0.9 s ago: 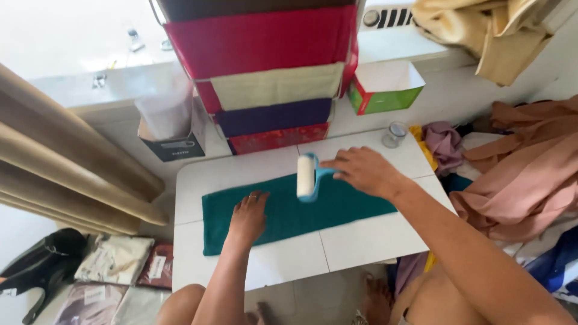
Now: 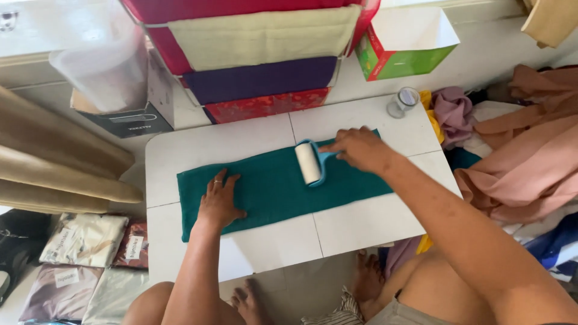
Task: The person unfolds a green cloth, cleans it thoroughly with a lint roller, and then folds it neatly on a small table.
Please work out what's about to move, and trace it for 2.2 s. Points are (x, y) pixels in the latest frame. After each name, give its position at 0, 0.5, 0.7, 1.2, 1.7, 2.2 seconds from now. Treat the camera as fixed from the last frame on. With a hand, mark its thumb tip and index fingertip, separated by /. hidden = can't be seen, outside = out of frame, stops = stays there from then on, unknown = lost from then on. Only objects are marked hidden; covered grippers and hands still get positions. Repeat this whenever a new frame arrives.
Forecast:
blue lint roller with white roll: (312, 162) (340, 151) (366, 146) (293, 183) (388, 167) (389, 170)
right hand: (342, 155)/(323, 151) (372, 146)/(355, 139) (395, 141)/(378, 134) (325, 185)/(308, 176) (413, 168)/(393, 157) (418, 167)/(395, 160)

